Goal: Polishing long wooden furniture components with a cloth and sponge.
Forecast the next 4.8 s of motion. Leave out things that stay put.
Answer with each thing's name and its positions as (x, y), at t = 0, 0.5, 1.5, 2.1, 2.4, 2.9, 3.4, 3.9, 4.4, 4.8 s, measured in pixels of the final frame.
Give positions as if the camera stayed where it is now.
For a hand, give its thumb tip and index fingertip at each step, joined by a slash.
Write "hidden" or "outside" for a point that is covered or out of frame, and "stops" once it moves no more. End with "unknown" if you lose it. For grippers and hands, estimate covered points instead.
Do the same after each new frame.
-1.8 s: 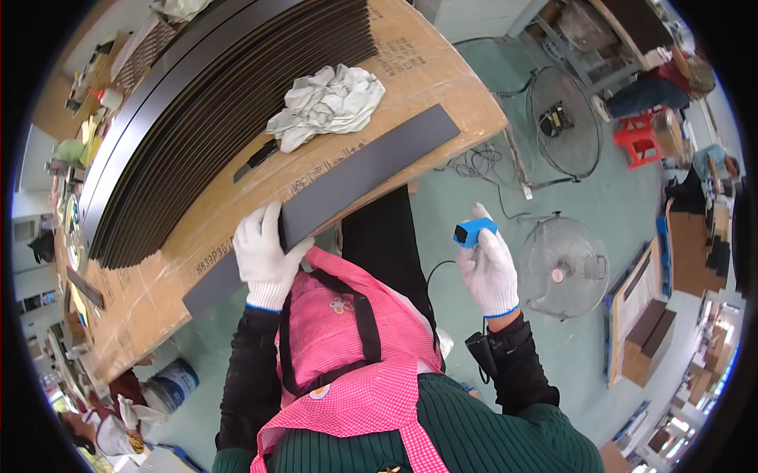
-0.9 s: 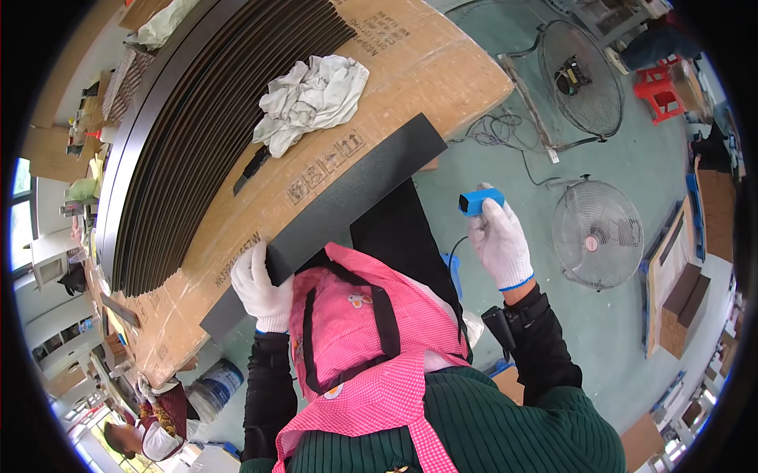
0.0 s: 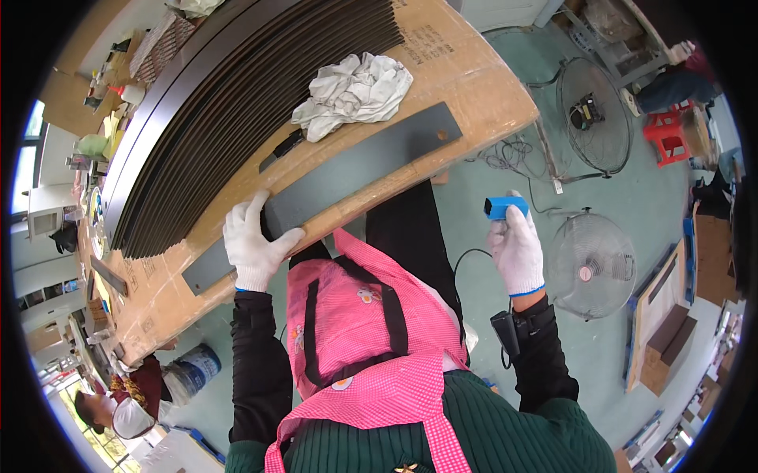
dark wooden plank with end holes: (317, 189) (311, 199) (336, 219) (337, 220) (330, 223) (298, 221) (295, 222) (275, 216) (291, 199) (294, 195)
blue sanding sponge: (506, 208) (498, 193) (503, 150) (497, 147) (521, 169) (570, 146) (524, 147) (165, 265) (180, 285) (188, 286)
left hand: (291, 227)/(265, 194) (306, 229)/(273, 199) (304, 250)/(263, 218) (306, 252)/(262, 221) (307, 251)/(270, 218) (327, 237)/(285, 200) (329, 232)/(286, 198) (338, 219)/(294, 188) (340, 209)/(298, 184) (341, 207)/(297, 183)
right hand: (511, 210)/(507, 192) (504, 194)/(499, 175) (496, 158)/(507, 138) (492, 149)/(500, 134) (522, 171)/(527, 160) (580, 153)/(559, 141) (536, 148)/(513, 136) (174, 276)/(150, 251) (184, 284)/(171, 285) (193, 285)/(183, 288)

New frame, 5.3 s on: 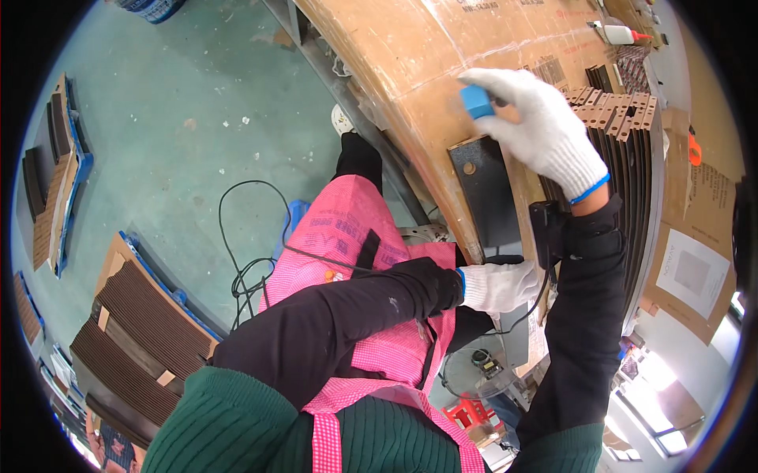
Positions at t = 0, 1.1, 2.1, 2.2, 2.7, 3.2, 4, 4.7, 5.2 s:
dark wooden plank with end holes: (503, 246) (495, 252) (703, 224) (682, 208) (633, 194) (647, 193) (642, 197) stops
blue sanding sponge: (476, 101) (589, 321) (615, 381) (612, 381) (603, 377) (595, 392) (571, 373) (542, 263) (529, 257)
left hand: (506, 307)/(527, 285) (501, 314)/(526, 295) (665, 172)/(673, 146) (641, 170)/(651, 147) (594, 165)/(606, 146) (612, 133)/(627, 120) (588, 200)/(637, 188) (584, 191)/(627, 174) (579, 217)/(630, 199)
right hand: (479, 117)/(466, 74) (553, 321)/(609, 275) (586, 397)/(590, 369) (584, 396)/(581, 371) (574, 397)/(561, 376) (562, 402)/(554, 382) (538, 373)/(538, 358) (509, 253)/(514, 258) (509, 230)/(507, 250)

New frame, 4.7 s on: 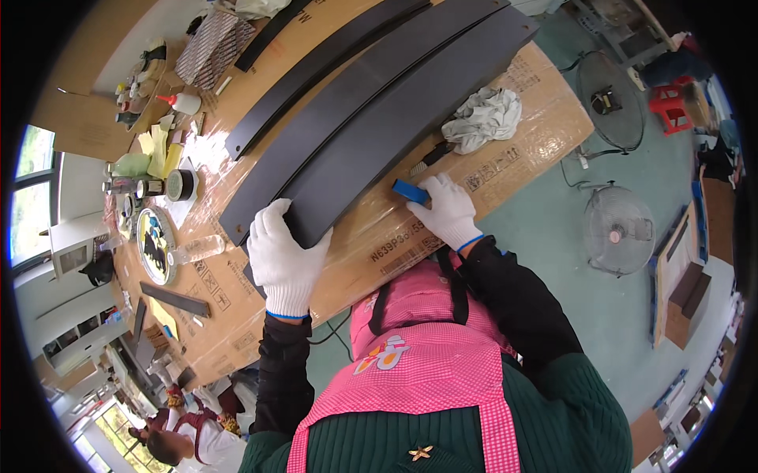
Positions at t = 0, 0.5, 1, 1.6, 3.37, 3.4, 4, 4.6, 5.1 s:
dark wooden plank with end holes: (381, 136) (404, 146) (452, 202) (452, 201) (435, 222) (442, 215) (417, 236) (420, 232) (430, 220)
crumpled white cloth: (483, 118) (483, 118) (483, 118) (584, 150) (445, 201) (433, 211) (352, 282) (345, 293) (387, 263)
left hand: (321, 229)/(284, 201) (334, 256)/(297, 225) (348, 301)/(319, 277) (400, 273)/(376, 243) (418, 259)/(395, 226) (417, 260)/(396, 227) (366, 295)/(334, 257) (362, 292)/(332, 256) (364, 295)/(344, 260)
right hand: (413, 205)/(423, 189) (395, 204)/(420, 188) (479, 125)/(493, 109) (587, 146)/(596, 139) (446, 202)/(451, 203) (436, 212)/(441, 211) (369, 281)/(368, 272) (363, 291)/(359, 287) (392, 257)/(389, 256)

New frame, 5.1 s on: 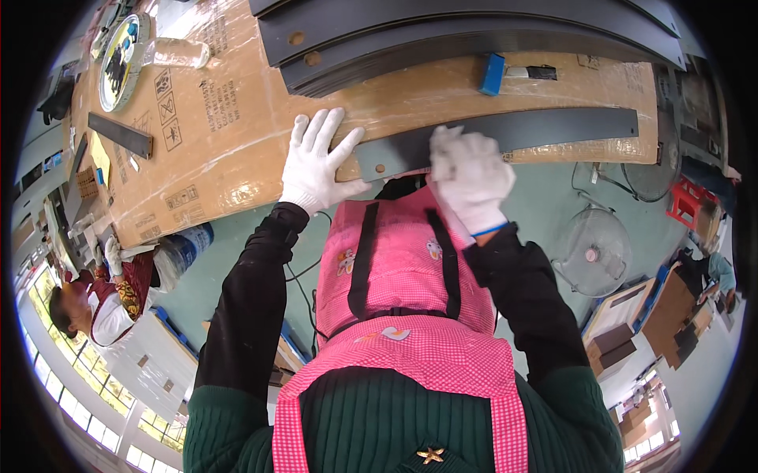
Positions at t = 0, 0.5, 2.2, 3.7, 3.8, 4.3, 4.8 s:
dark wooden plank with end holes: (486, 132) (504, 133) (530, 132) (529, 129) (527, 130) (507, 134) (487, 138)
crumpled white cloth: (456, 149) (555, 141) (544, 137) (603, 135) (599, 131) (562, 137) (503, 139)
left hand: (362, 183)/(361, 127) (377, 178)/(368, 120) (413, 174)/(405, 131) (424, 171)/(412, 129) (426, 170)/(413, 128) (435, 170)/(424, 121) (443, 170)/(436, 107)
right hand: (433, 149)/(431, 146) (537, 138)/(542, 131) (558, 133)/(563, 132) (595, 121)/(597, 125) (587, 122)/(590, 122) (550, 132)/(553, 133) (495, 141)/(497, 131)

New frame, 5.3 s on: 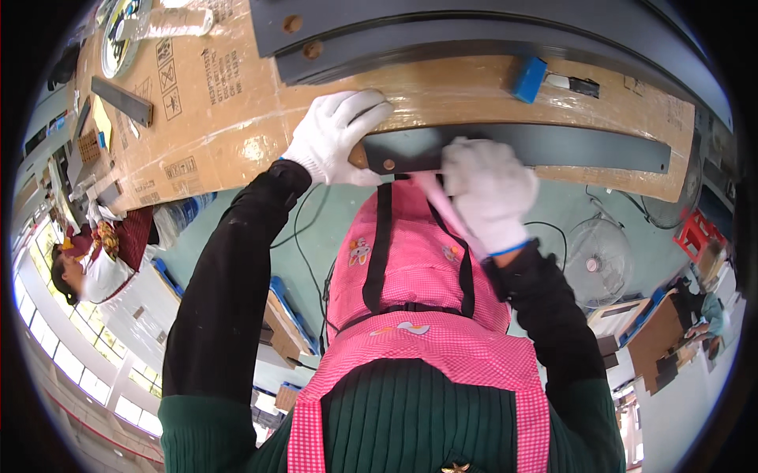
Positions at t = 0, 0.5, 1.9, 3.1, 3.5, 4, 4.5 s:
crumpled white cloth: (468, 161) (443, 157) (468, 161) (449, 156) (531, 149) (490, 146) (410, 164)
clear plastic bottle with white cap: (172, 22) hidden hidden (243, 164) (337, 162) (353, 175) (288, 181)
left hand: (368, 174)/(385, 107) (380, 171)/(391, 108) (383, 169)/(394, 106) (288, 156)/(263, 126) (341, 170)/(345, 130) (347, 176)/(352, 150) (315, 170)/(300, 139)
right hand: (462, 164)/(460, 152) (438, 162)/(441, 159) (441, 163)/(448, 159) (439, 163)/(442, 149) (517, 154)/(528, 143) (480, 151)/(497, 136) (415, 166)/(413, 158)

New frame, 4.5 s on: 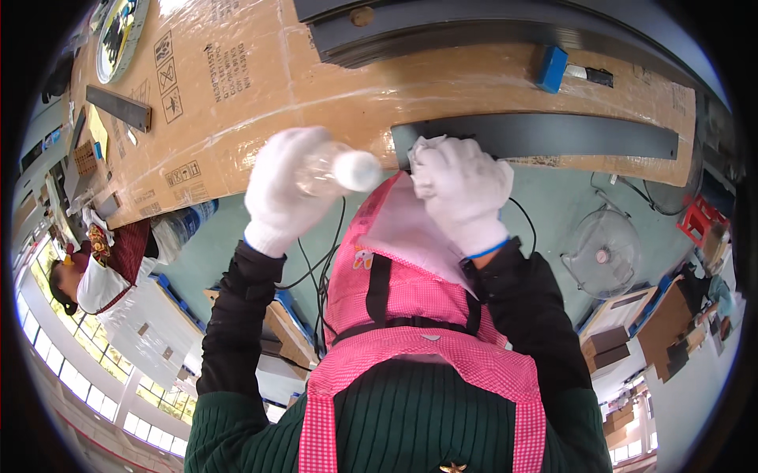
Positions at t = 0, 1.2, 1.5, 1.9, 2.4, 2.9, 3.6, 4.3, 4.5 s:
dark wooden plank with end holes: (535, 135) (535, 135) (535, 135) (535, 135) (535, 135) (556, 135) (539, 150) (533, 145) (527, 146)
crumpled white cloth: (436, 158) (405, 138) (465, 126) (478, 123) (499, 136) (613, 143) (484, 159) (485, 158) (623, 165)
clear plastic bottle with white cap: (326, 169) (188, 59) stops
left hand: (336, 166)/(319, 133) (247, 48)/(240, 43) (295, 115)/(238, 99) (333, 137)/(301, 106) (312, 128)/(279, 101) (460, 164)/(458, 112) (386, 177)/(386, 132) (378, 176)/(379, 131) (374, 173)/(376, 127)
right hand: (440, 160)/(438, 151) (408, 157)/(404, 138) (453, 127)/(456, 116) (458, 126)/(461, 115) (477, 131)/(480, 128) (600, 125)/(603, 132) (499, 156)/(500, 165) (486, 150)/(486, 148) (620, 157)/(624, 156)

